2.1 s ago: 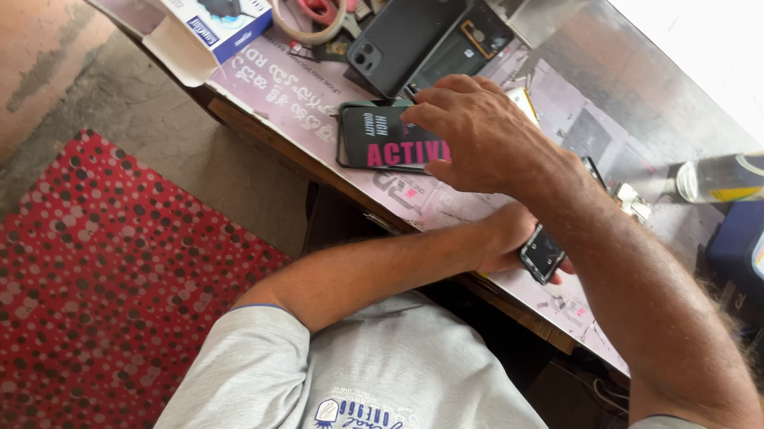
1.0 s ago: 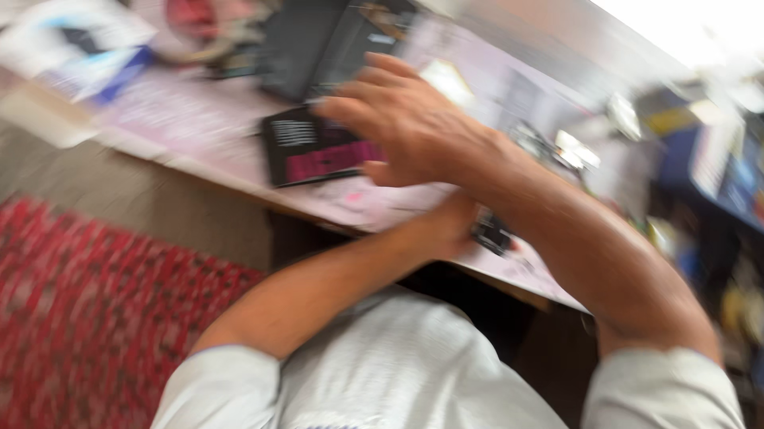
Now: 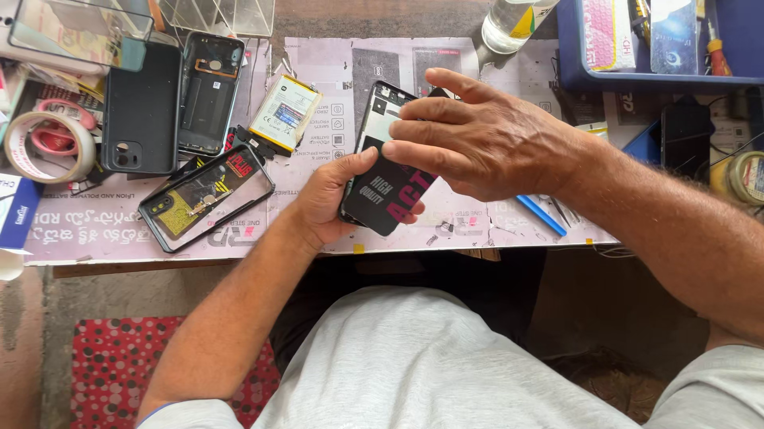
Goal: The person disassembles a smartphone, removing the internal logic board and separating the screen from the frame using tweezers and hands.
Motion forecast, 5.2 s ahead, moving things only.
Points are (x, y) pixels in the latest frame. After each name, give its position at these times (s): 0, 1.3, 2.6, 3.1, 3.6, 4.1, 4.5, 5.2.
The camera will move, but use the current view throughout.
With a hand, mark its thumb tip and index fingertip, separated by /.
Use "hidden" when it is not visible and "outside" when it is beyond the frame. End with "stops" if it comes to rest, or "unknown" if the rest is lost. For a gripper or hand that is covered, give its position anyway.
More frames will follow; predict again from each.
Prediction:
replacement phone screen with black ACTIVE front and green back: (398, 176) (444, 168) (453, 152) (452, 152) (451, 154) (451, 155) stops
black and silver phone frame: (378, 131) (340, 145) (349, 139) (350, 138) (352, 140) (350, 143) (347, 147) (349, 159)
left hand: (364, 146)/(411, 165) (336, 155)/(368, 154) (340, 146)/(375, 157) (338, 145)/(374, 155) (341, 147)/(375, 158) (321, 144)/(375, 152) (321, 149)/(371, 156) (310, 150)/(371, 160)
right hand: (434, 163)/(388, 148) (481, 162)/(427, 140) (492, 143)/(436, 132) (491, 149)/(434, 134) (490, 155)/(433, 137) (490, 150)/(436, 138) (493, 149)/(439, 136) (491, 157)/(434, 137)

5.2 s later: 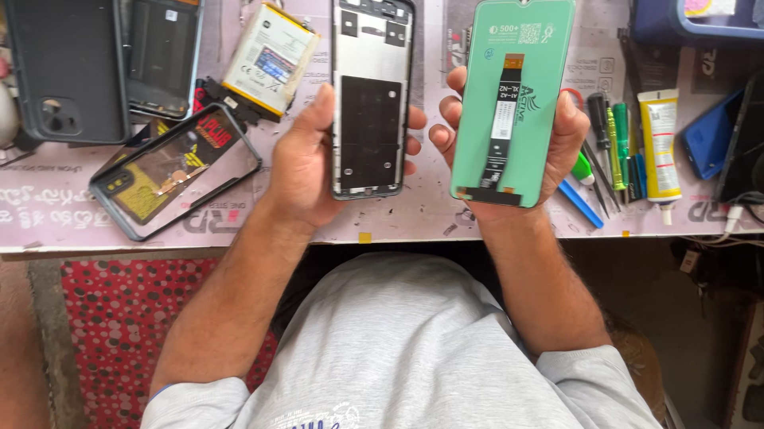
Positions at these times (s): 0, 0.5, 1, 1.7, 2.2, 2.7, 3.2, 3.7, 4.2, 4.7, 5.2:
replacement phone screen with black ACTIVE front and green back: (511, 102) (477, 91) (430, 89) (438, 121) (437, 115) (410, 118) (368, 106) (365, 103) (362, 101) (358, 90) (360, 98)
black and silver phone frame: (371, 98) (398, 106) (405, 115) (415, 129) (415, 122) (390, 132) (327, 122) hidden hidden hidden hidden
left hand: (318, 86)/(401, 98) (383, 131)/(413, 84) (412, 166)/(425, 89) (418, 208)/(443, 91) (416, 197)/(436, 89) (396, 183)/(410, 102) (308, 123)/(384, 93) (301, 115)/(382, 92) (295, 113)/(381, 89) (282, 95)/(378, 74) (283, 88)/(379, 65)
right hand: (571, 103)/(493, 67) (497, 102)/(494, 46) (423, 145)/(465, 60) (421, 179)/(473, 72) (422, 178)/(468, 70) (399, 160)/(435, 85) (390, 204)/(415, 109) (391, 242)/(400, 144) (387, 240)/(401, 145) (388, 238)/(408, 160) (389, 209)/(405, 182)

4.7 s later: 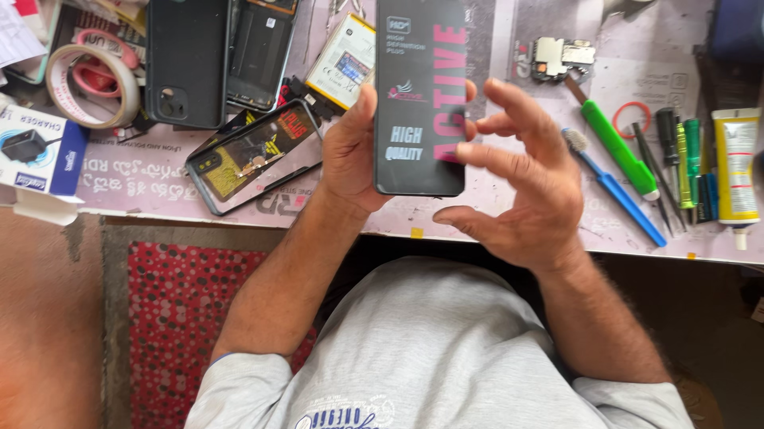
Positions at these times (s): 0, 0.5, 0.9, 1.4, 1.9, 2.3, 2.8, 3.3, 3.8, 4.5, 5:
replacement phone screen with black ACTIVE front and green back: (421, 91) (424, 95) (427, 95) (427, 97) (419, 90) (420, 98) (439, 108) (432, 126) (444, 162) (431, 160) (400, 136)
black and silver phone frame: hidden hidden hidden (398, 104) (391, 100) (389, 106) (405, 105) (419, 104) (440, 156) (427, 156) hidden
left hand: (359, 89)/(440, 79) (361, 83)/(441, 71) (367, 90)/(444, 74) (385, 101)/(436, 79) (388, 115)/(421, 65) (392, 131)/(432, 72) (414, 155)/(458, 77) (418, 133)/(443, 74) (447, 174)/(473, 113) (447, 174)/(473, 122) (339, 79)/(388, 54)
right hand: (435, 222)/(461, 148) (438, 196)/(456, 169) (431, 204)/(454, 164) (422, 196)/(430, 179) (433, 193)/(437, 179) (451, 199)/(451, 178) (487, 149)/(484, 122) (468, 150)/(469, 130) (463, 151)/(463, 128) (461, 162)/(460, 134) (443, 231)/(462, 136)

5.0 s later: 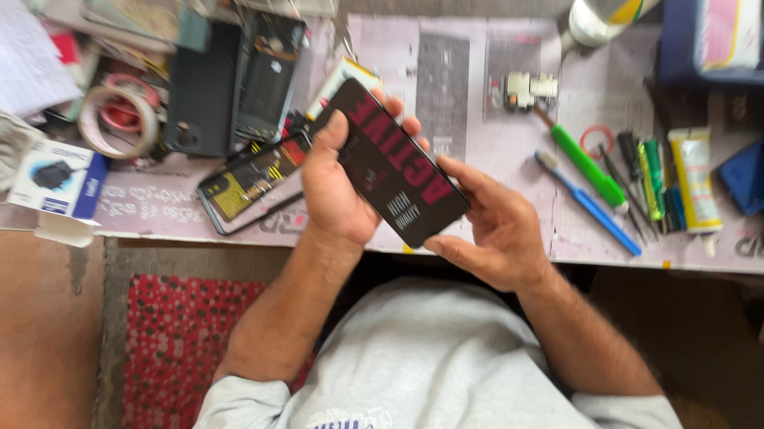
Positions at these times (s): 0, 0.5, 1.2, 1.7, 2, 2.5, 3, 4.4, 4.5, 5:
replacement phone screen with black ACTIVE front and green back: (388, 163) (385, 164) (394, 179) (409, 190) (412, 192) (410, 193) (403, 190) (399, 180) stops
left hand: (334, 118)/(376, 96) (346, 130)/(373, 99) (355, 143)/(392, 123) (362, 153)/(403, 140) (364, 152)/(405, 143) (361, 150)/(412, 143) (354, 141)/(400, 133) (366, 143)/(398, 120) (366, 140)/(395, 113) (365, 129)/(378, 107)
right hand: (430, 246)/(442, 161) (441, 217)/(439, 155) (429, 232)/(432, 193) (434, 250)/(445, 216) (441, 252)/(449, 220) (444, 253)/(460, 206) (447, 245)/(453, 207) (424, 244)/(437, 218) (425, 250)/(436, 221) (424, 254)/(437, 224)

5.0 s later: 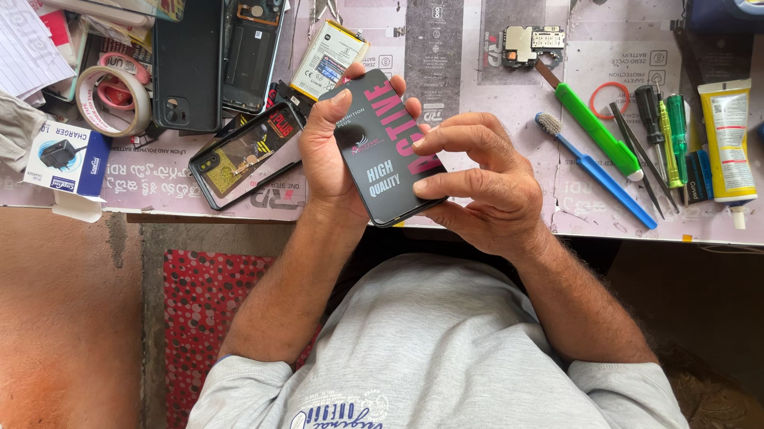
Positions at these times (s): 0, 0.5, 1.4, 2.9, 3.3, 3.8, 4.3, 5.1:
replacement phone screen with black ACTIVE front and green back: (382, 148) (384, 148) (412, 98) (414, 105) (288, 99) (283, 88) (269, 90) (269, 90)
black and silver phone frame: hidden hidden (405, 95) (259, 107) (76, 154) (103, 160) (144, 141) (336, 126)
left hand: (344, 94)/(359, 70) (351, 103)/(362, 71) (440, 46)/outside (185, 28)/(233, 15) outside/(53, 76) outside/(106, 85) (29, 113)/(147, 60) (259, 71)/(353, 51)
right hand: (407, 222)/(417, 190) (408, 221)/(418, 192) (411, 185)/(445, 78) (443, 111)/(418, 84) (310, 105)/(297, 89) (302, 97)/(313, 59) (308, 178)/(293, 166) (366, 231)/(373, 176)

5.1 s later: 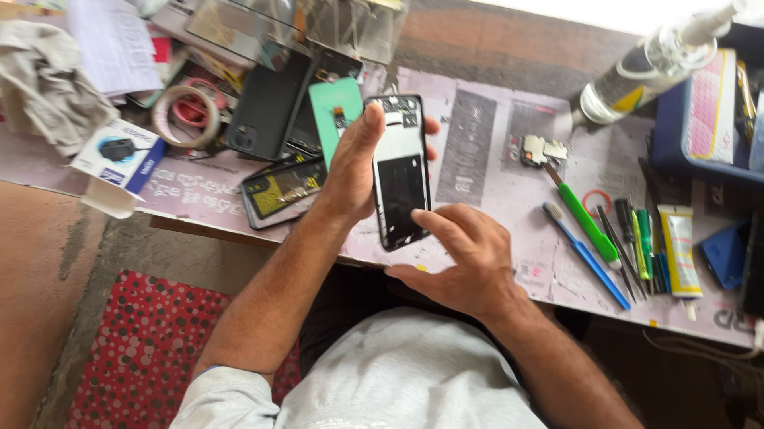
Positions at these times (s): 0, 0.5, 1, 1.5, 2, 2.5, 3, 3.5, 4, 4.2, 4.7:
replacement phone screen with black ACTIVE front and green back: (335, 119) (335, 119) (334, 123) (333, 127) (343, 114) (422, 125) (475, 124) (484, 131) (513, 144) (520, 141) (551, 134)
black and silver phone frame: (399, 170) (403, 161) (305, 138) (274, 154) (269, 148) (353, 160) (400, 163) (408, 169) (374, 141) (375, 147) (373, 148)
left hand: (367, 112)/(422, 121) (371, 128)/(429, 135) (254, 112)/(324, 95) (224, 123)/(278, 115) (229, 114)/(283, 110) (319, 110)/(391, 125) (366, 114)/(446, 133) (379, 126)/(445, 138) (336, 122)/(395, 118) (337, 136)/(394, 109) (331, 143)/(395, 114)
right hand: (393, 264)/(421, 216) (394, 234)/(412, 203) (396, 210)/(422, 165) (333, 125)/(364, 85) (359, 83)/(361, 76) (449, 86)/(450, 81) (510, 176)/(451, 135) (531, 188)/(483, 150) (513, 209)/(511, 169) (511, 207)/(518, 166) (520, 206)/(539, 161)

